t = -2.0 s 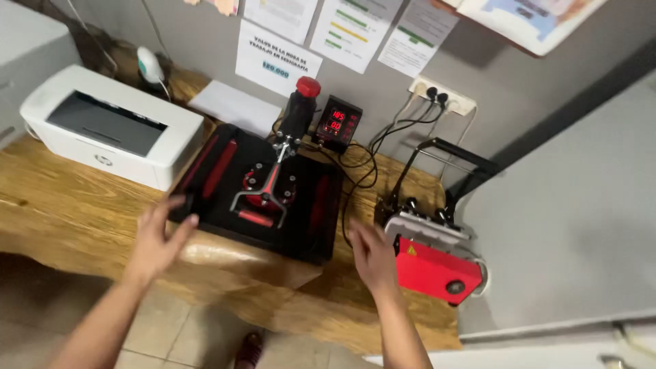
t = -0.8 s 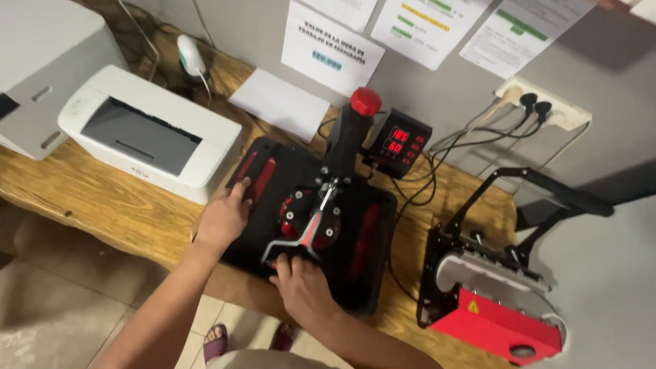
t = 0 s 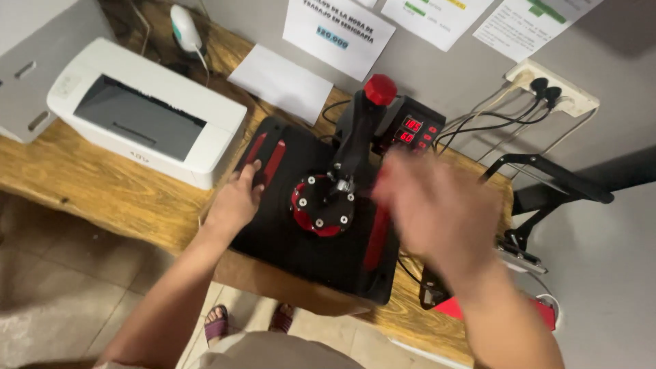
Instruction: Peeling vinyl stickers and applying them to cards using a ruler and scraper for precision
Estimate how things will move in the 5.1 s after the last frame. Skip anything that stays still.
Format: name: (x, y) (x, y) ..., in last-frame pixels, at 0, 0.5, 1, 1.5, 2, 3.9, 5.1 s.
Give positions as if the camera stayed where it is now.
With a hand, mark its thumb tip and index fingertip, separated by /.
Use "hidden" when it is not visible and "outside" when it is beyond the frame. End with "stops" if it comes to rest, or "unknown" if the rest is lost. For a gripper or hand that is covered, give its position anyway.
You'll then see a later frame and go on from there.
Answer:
black and red swing-away heat press: (322, 205) (327, 207) (389, 209) (416, 173) (420, 151) (401, 145) (401, 145)
brown protective sheet: (272, 284) (272, 284) (272, 284) (272, 284) (306, 221) hidden (171, 137)
left hand: (259, 186)/(256, 162) (260, 189)/(250, 174) (294, 250)/(300, 232) (214, 241)/(196, 226) (220, 236)/(199, 224) unknown
right hand: (383, 178)/(391, 157) (400, 78)/(406, 56) (336, 246)/(347, 225) (418, 228)/(420, 212) (441, 196)/(441, 182) (275, 237)/(279, 229) (257, 226)/(260, 223)

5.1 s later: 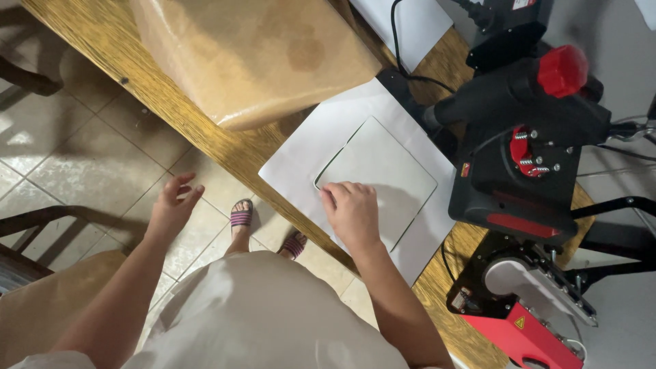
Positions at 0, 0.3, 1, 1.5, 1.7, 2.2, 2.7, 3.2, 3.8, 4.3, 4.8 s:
transfer paper, white with light green printed side: (377, 176) (378, 178) (384, 173) (388, 172) (390, 171) (392, 171) (392, 172) (391, 172) (396, 174) (391, 174) (374, 182)
left hand: (203, 186)/(191, 176) (207, 188)/(197, 177) (238, 200)/(239, 190) (314, 213)/(322, 194) (313, 213)/(320, 194) (313, 213)/(320, 193) (313, 212)/(322, 192) (331, 228)/(342, 214) (337, 225)/(345, 209) (339, 167)/(340, 158) (336, 178)/(339, 164)
right hand: (321, 193)/(325, 190) (327, 192)/(329, 190) (351, 185)/(352, 182) (359, 188)/(362, 186) (365, 192)/(368, 190) (373, 191)/(375, 192) (383, 188)/(386, 189) (371, 186)/(372, 187) (362, 198)/(364, 197) (363, 190)/(364, 185) (377, 130)/(380, 114)

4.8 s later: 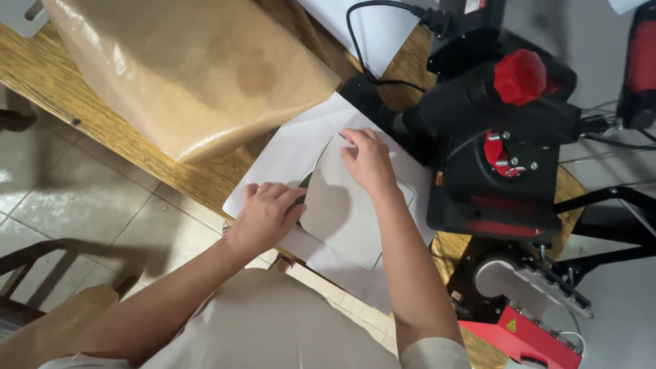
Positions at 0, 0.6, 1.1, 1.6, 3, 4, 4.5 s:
transfer paper, white with light green printed side: (346, 203) (339, 204) (347, 206) (347, 207) (351, 205) (357, 208) (370, 207)
left hand: (302, 208)/(303, 193) (298, 208)/(300, 194) (326, 182)/(339, 163) (325, 170)/(335, 167) (332, 168)/(342, 149) (365, 277)/(368, 273) (378, 247)/(380, 246)
right hand: (342, 150)/(344, 134) (350, 172)/(346, 170) (355, 179)/(352, 178) (402, 193)/(403, 179) (393, 225)/(402, 209) (409, 236)/(413, 221) (404, 245)/(411, 232)

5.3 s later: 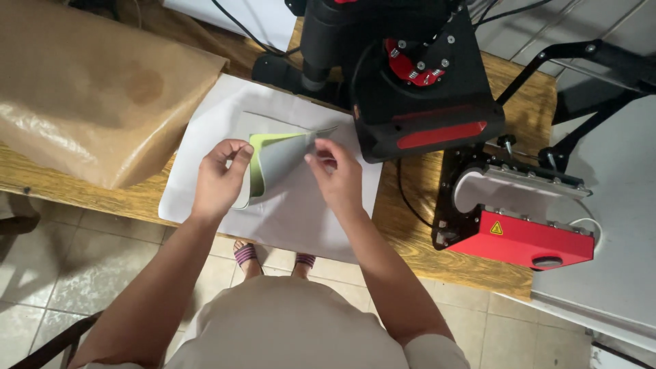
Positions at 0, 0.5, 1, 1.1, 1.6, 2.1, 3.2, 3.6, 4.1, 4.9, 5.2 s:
transfer paper, white with light green printed side: (279, 152) (274, 150) (262, 110) (254, 101) (142, 239) outside outside outside outside outside outside
green printed mouse pad with gray back: (275, 172) (276, 170) (268, 135) (263, 127) (213, 178) outside outside outside outside outside outside
left hand: (246, 149)/(251, 150) (257, 153)/(259, 153) (239, 114)/(243, 112) (228, 107)/(233, 105) (121, 228)/(136, 220) outside outside outside outside outside outside
right hand: (308, 157)/(317, 142) (298, 142)/(294, 128) (322, 148)/(309, 140) (329, 151)/(317, 145) (230, 274)/(232, 255) (209, 366)/(209, 353) outside outside outside outside outside

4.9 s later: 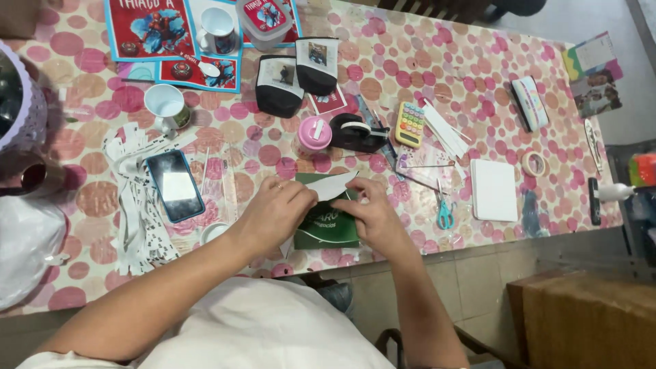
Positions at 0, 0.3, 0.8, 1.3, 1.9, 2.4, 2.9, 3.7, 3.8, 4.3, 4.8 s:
transfer paper, white with light green printed side: (326, 188) (316, 168) (274, 150) (271, 135) (311, 156) (345, 176) (329, 180) (278, 169) (276, 168) (262, 161) (284, 168)
green printed mouse pad with gray back: (326, 220) (314, 196) (273, 169) (295, 160) (310, 167) (316, 173) (281, 191) (262, 179) (261, 177) (256, 175) (257, 173)
left hand: (313, 203)/(312, 200) (304, 181)/(304, 178) (255, 148)/(257, 137) (290, 156)/(295, 146) (301, 154)/(300, 150) (281, 158)/(283, 157) (248, 191)/(249, 188) (280, 217)/(277, 207) (282, 211)/(279, 202) (281, 204)/(276, 203) (277, 198)/(276, 196)
right hand: (353, 201)/(334, 201) (342, 174)/(331, 173) (306, 156)/(303, 149) (313, 155)/(309, 150) (325, 162)/(323, 157) (343, 159)/(342, 153) (343, 169)/(342, 162) (283, 168)/(281, 165) (281, 168)/(279, 164) (263, 187)/(265, 188) (276, 217)/(272, 205)

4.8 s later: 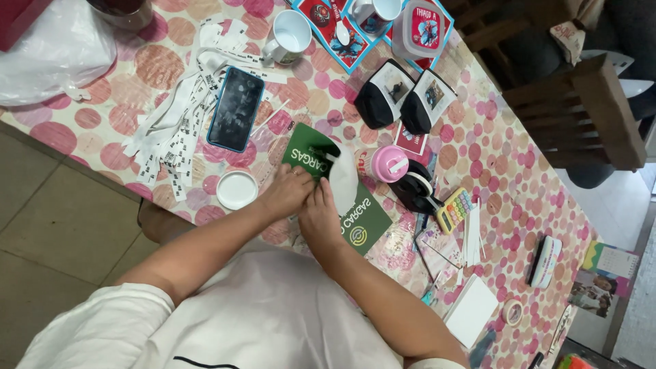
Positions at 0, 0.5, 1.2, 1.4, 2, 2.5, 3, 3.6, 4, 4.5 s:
transfer paper, white with light green printed side: (341, 174) (342, 148) (342, 135) (344, 122) (353, 126) (355, 127) (357, 126) (365, 110) (398, 75) (463, 291)
green printed mouse pad with gray back: (311, 157) (315, 148) (314, 168) (313, 168) (311, 166) (309, 162) (310, 162) (313, 177) (310, 169) (290, 168)
left hand: (311, 191)/(311, 190) (319, 182)/(317, 177) (289, 212)/(296, 199) (291, 226)/(295, 215) (298, 141)/(302, 137) (338, 184)/(346, 191) (320, 187)/(320, 189) (308, 224)/(306, 225) (283, 215)/(291, 212) (212, 189)/(232, 165)
right hand: (301, 211)/(305, 196) (324, 189)/(321, 176) (365, 163)/(358, 143) (364, 171)/(365, 132) (366, 180)/(373, 137) (367, 180)/(375, 137) (378, 179)/(380, 137) (413, 128)/(403, 94) (437, 105)/(453, 71) (431, 315)/(465, 318)

